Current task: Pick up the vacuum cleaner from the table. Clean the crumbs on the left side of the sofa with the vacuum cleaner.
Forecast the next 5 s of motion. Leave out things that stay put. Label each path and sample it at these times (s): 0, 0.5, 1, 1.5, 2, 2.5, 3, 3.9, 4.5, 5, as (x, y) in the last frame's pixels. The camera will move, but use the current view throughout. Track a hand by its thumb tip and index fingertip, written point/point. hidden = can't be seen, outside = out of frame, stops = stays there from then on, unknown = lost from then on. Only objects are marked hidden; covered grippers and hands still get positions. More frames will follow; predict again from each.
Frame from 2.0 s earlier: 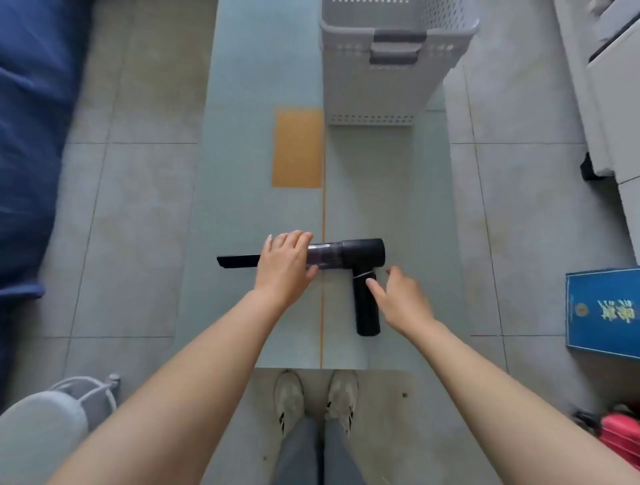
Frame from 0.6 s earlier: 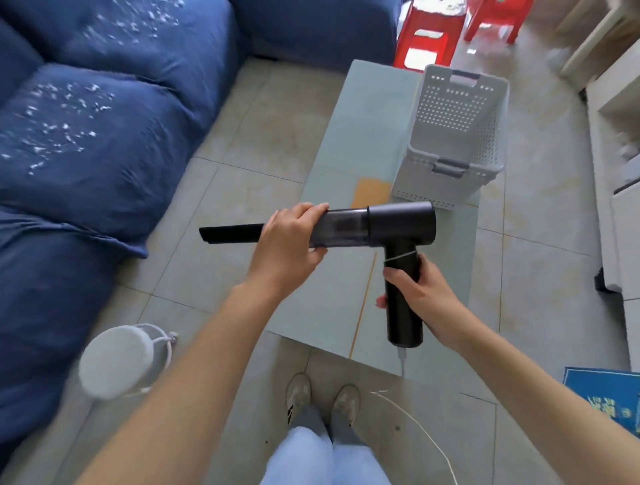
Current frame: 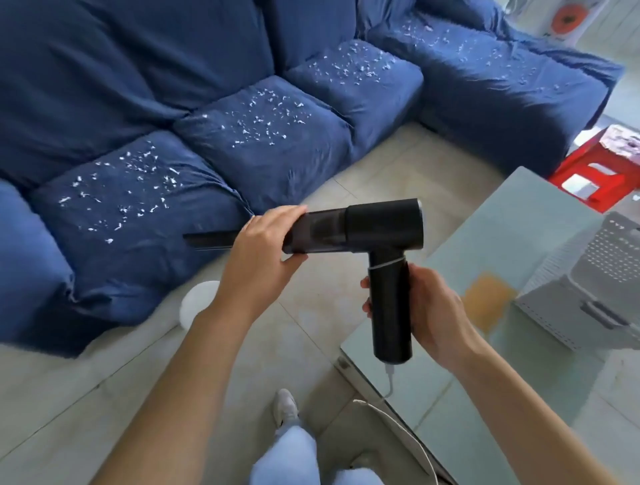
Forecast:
black handheld vacuum cleaner: (358, 228) (196, 159) (145, 94) (84, 69) outside (8, 76) (56, 108) (81, 171) (83, 165) (81, 160)
left hand: (303, 255)/(302, 208) (159, 194)/(143, 153) (122, 130)/(101, 98) (73, 106)/(46, 76) outside (15, 126)/outside (75, 184)/(65, 189) (100, 236)/(83, 236) (100, 229)/(88, 227) (85, 215)/(75, 212)
right hand: (404, 269)/(369, 272) (233, 183)/(215, 187) (177, 105)/(161, 110) (94, 80)/(100, 82) outside/(0, 88) (7, 81)/(32, 90) (57, 112)/(77, 112) (79, 175)/(95, 173) (83, 171)/(97, 171) (84, 166)/(99, 167)

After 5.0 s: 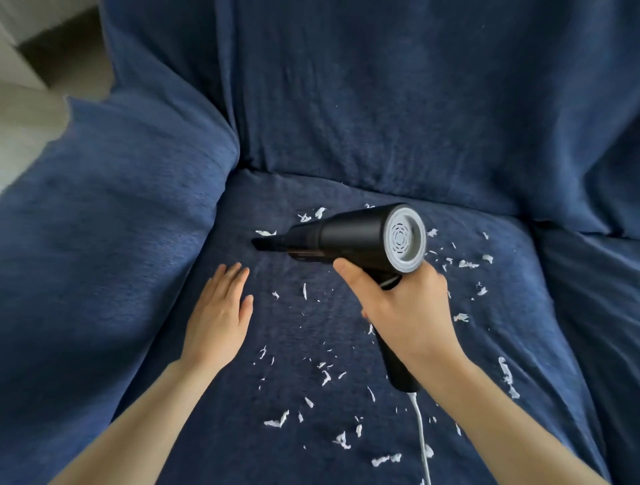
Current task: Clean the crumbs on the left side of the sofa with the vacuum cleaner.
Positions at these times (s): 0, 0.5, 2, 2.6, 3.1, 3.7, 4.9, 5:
black handheld vacuum cleaner: (352, 236) (365, 248) (407, 339) (447, 420) (455, 461) outside outside outside
left hand: (247, 295)/(243, 270) (259, 293)/(260, 262) (249, 320)/(250, 290) (239, 354)/(239, 320) (239, 372)/(236, 338) (238, 387)/(236, 352) stops
right hand: (339, 259)/(372, 290) (355, 263)/(374, 282) (392, 349)/(425, 374) (426, 435)/(459, 452) outside outside outside outside

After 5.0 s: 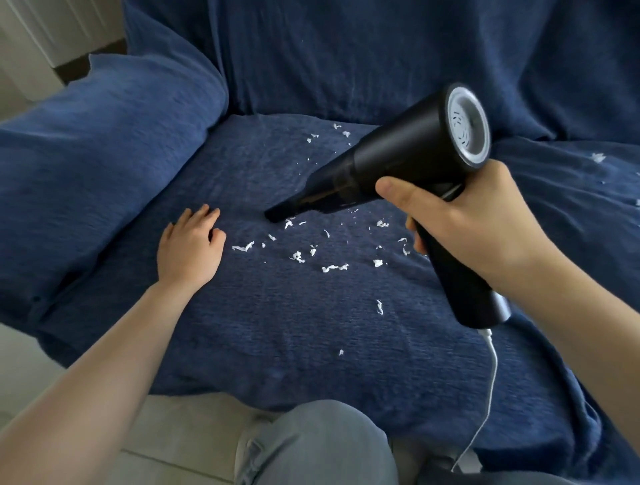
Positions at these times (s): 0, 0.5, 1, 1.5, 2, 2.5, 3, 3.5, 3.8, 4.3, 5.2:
black handheld vacuum cleaner: (395, 157) (411, 185) (432, 158) (411, 117) (437, 119) (374, 79) (348, 73) (413, 70) (411, 70) (443, 63) (450, 50)
left hand: (214, 229)/(215, 209) (216, 236)/(215, 218) (247, 227)/(242, 210) (275, 195)/(270, 178) (275, 199)/(269, 179) stops
right hand: (381, 180)/(413, 209) (402, 217)/(431, 243) (419, 182)/(447, 207) (400, 130)/(424, 151) (428, 140)/(451, 168) (361, 91)/(385, 101) (334, 80)/(352, 99) (399, 77)/(412, 102) (398, 78)/(413, 103) (428, 78)/(445, 107) (438, 59)/(452, 82)

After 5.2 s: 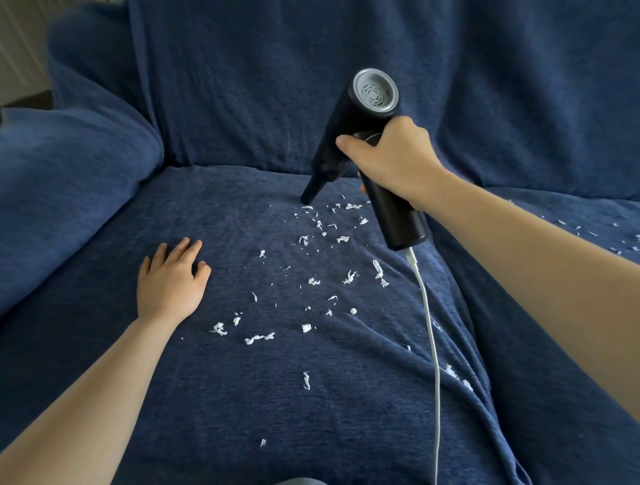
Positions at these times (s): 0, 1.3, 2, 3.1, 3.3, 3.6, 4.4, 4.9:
black handheld vacuum cleaner: (350, 125) (415, 128) (415, 136) (342, 142) (335, 144) (355, 149) (344, 152) (389, 157)
left hand: (199, 262)/(197, 241) (209, 270)/(208, 249) (207, 275)/(206, 254) (204, 281)/(205, 260) (204, 281)/(204, 260) (204, 282)/(204, 261) (200, 289)/(201, 268) (201, 291)/(202, 269)
right hand: (339, 134)/(359, 152) (405, 136)/(421, 161) (405, 148)/(425, 174) (330, 152)/(354, 181) (323, 155)/(346, 184) (346, 159)/(369, 192) (331, 164)/(356, 194) (378, 166)/(400, 197)

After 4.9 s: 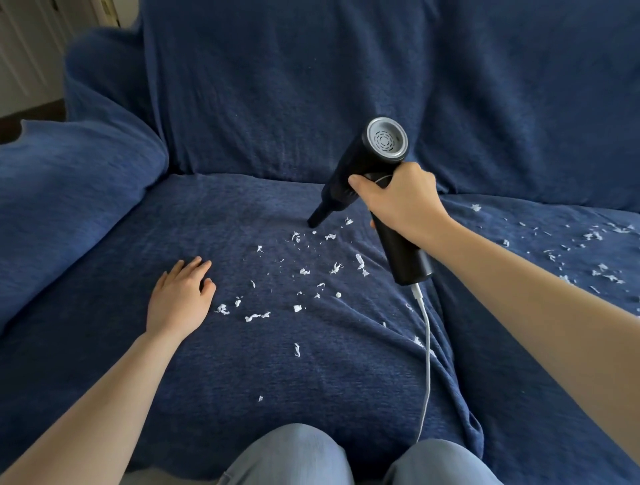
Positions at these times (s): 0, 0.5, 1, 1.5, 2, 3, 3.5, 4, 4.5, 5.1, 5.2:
black handheld vacuum cleaner: (361, 164) (405, 162) (373, 175) (330, 180) (296, 185) (349, 188) (386, 188) (424, 188) (443, 206) (389, 215) (380, 213)
left hand: (205, 279)/(206, 262) (202, 283)/(203, 265) (203, 289)/(203, 270) (202, 292)/(202, 273) (203, 292)/(202, 273) (202, 294)/(203, 275) (202, 294)/(202, 276) (201, 296)/(201, 277) (201, 299)/(200, 279) (203, 307)/(201, 286) (203, 308)/(201, 287)
right hand: (352, 170)/(371, 196) (396, 171)/(413, 196) (367, 183)/(387, 210) (321, 190)/(342, 210) (288, 196)/(316, 222) (339, 198)/(362, 220) (377, 196)/(397, 225) (415, 199)/(435, 221) (435, 216)/(457, 248) (379, 227)/(404, 253) (369, 222)/(397, 251)

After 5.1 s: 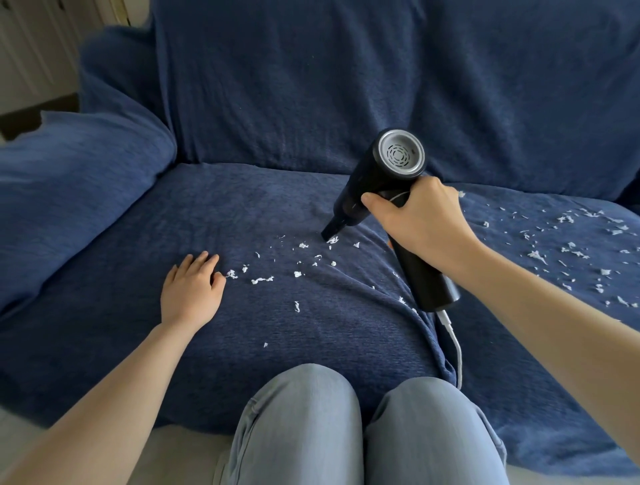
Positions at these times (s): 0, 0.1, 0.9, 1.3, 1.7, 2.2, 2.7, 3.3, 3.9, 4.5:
black handheld vacuum cleaner: (374, 180) (367, 179) (326, 182) (343, 184) (299, 195) (293, 203) (368, 195) (378, 219) (417, 243) (420, 210)
left hand: (215, 272)/(213, 256) (215, 273)/(212, 256) (215, 274)/(213, 257) (215, 274)/(213, 256) (215, 274)/(213, 256) (214, 279)/(212, 261) (211, 279)/(212, 262) (221, 279)/(214, 260) (235, 283)/(225, 266) (260, 276)/(244, 258)
right hand: (366, 190)/(387, 212) (358, 186)/(381, 210) (316, 190)/(341, 212) (336, 194)/(362, 222) (289, 207)/(319, 226) (285, 221)/(315, 241) (360, 207)/(386, 229) (373, 240)/(403, 268) (424, 272)/(449, 289) (422, 228)/(450, 245)

